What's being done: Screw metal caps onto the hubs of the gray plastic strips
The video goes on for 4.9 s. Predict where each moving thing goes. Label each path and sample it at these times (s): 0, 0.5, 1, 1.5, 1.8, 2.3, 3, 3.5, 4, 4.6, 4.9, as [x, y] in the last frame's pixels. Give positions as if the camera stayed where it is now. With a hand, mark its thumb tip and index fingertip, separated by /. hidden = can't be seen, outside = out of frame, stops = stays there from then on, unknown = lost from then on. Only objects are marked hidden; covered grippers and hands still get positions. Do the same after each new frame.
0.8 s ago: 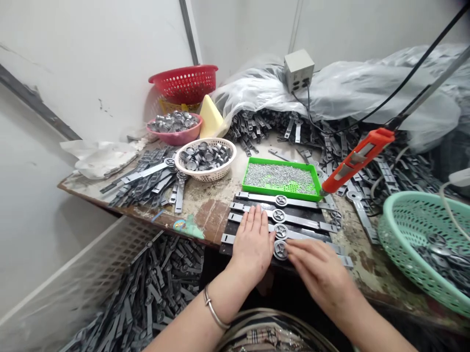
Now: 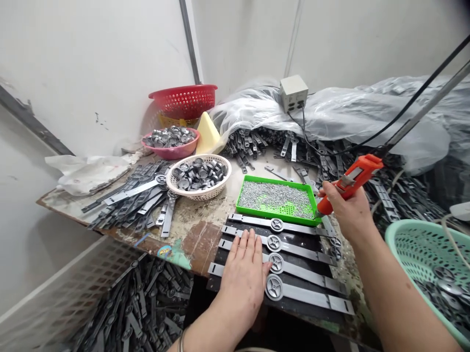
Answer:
orange electric screwdriver: [350, 183] [344, 160] [353, 145] [385, 136] [381, 137] [375, 138] [321, 161] [309, 168] stops
left hand: [270, 259]/[259, 239] [291, 223]/[286, 210] [297, 204]/[294, 206] [292, 213]/[294, 216] [276, 202]/[279, 205] [289, 206]/[296, 208] [272, 198]/[282, 197] [270, 220]/[275, 212] [268, 228]/[273, 218] stops
right hand: [323, 184]/[327, 185] [323, 161]/[325, 168] [327, 150]/[327, 158] [345, 145]/[345, 154] [340, 147]/[341, 155] [338, 149]/[342, 154] [300, 166]/[304, 169] [287, 174]/[293, 177] stops

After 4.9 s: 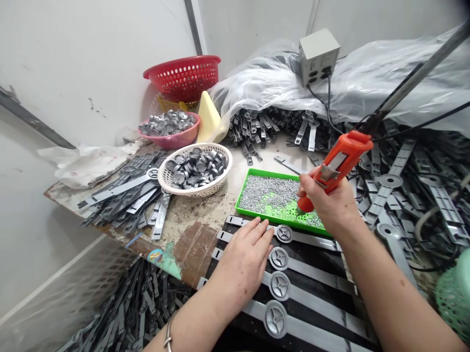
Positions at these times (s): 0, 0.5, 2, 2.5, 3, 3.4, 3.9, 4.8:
orange electric screwdriver: [334, 170] [377, 156] [343, 178] [351, 175] [346, 180] [344, 181] stops
left hand: [271, 246]/[277, 231] [291, 271]/[287, 239] unknown
right hand: [299, 177]/[307, 180] [327, 162]/[332, 169] [298, 189]/[305, 192] [305, 185]/[311, 189] [299, 193]/[305, 194] [295, 199]/[302, 195] [291, 200]/[299, 195] [290, 200]/[299, 195]

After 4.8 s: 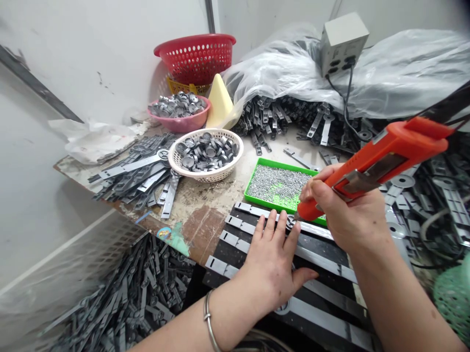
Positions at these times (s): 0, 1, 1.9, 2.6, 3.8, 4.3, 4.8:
orange electric screwdriver: [369, 167] [367, 167] [360, 170] [372, 167] [362, 169] [343, 162] [335, 153]
right hand: [311, 184]/[318, 181] [311, 183]/[317, 182] [306, 184]/[314, 181] [313, 182]/[319, 183] [307, 185]/[313, 184] [296, 173]/[303, 173] [291, 168]/[302, 178]

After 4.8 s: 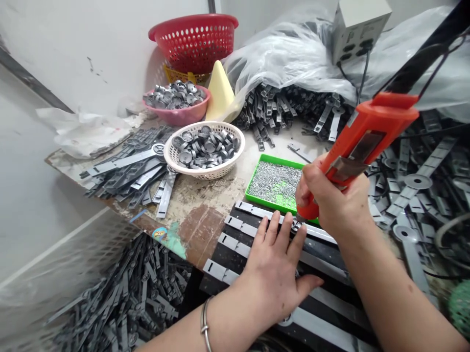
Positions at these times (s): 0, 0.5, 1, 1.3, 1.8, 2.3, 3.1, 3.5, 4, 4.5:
orange electric screwdriver: [355, 153] [354, 155] [402, 147] [396, 148] [391, 151] [369, 152] [367, 153] [367, 152] [369, 152] outside
right hand: [300, 169]/[312, 180] [305, 166]/[317, 179] [355, 143]/[364, 154] [349, 146]/[358, 157] [343, 150]/[351, 162] [325, 153]/[334, 160] [324, 155]/[334, 162] [323, 155]/[333, 162] [326, 153]/[334, 161] [414, 143]/[408, 168]

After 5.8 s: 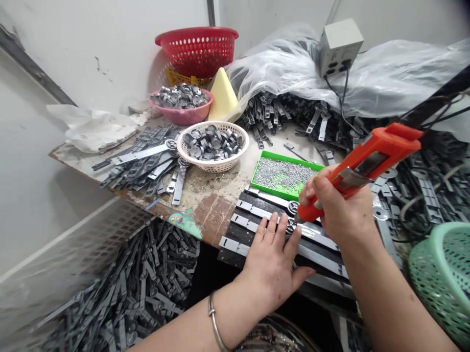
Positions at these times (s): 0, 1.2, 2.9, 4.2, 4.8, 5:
orange electric screwdriver: [358, 171] [355, 170] [355, 173] [339, 142] stops
right hand: [310, 177]/[317, 188] [311, 177]/[315, 189] [306, 183]/[310, 194] [313, 138]/[321, 146] [306, 145]/[315, 153] [310, 140]/[318, 149]

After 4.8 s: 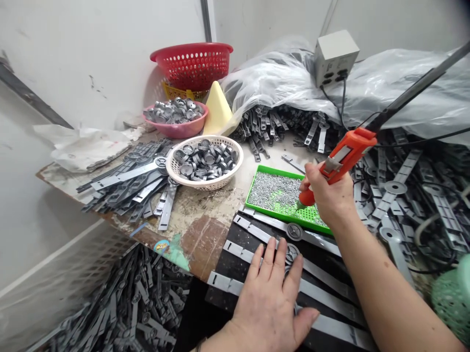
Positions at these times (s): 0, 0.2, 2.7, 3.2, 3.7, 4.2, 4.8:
left hand: [318, 317]/[304, 257] [319, 318]/[304, 257] [309, 308]/[297, 307] [313, 310]/[291, 312] [309, 307]/[290, 314] [311, 318]/[292, 318] [323, 347]/[297, 304]

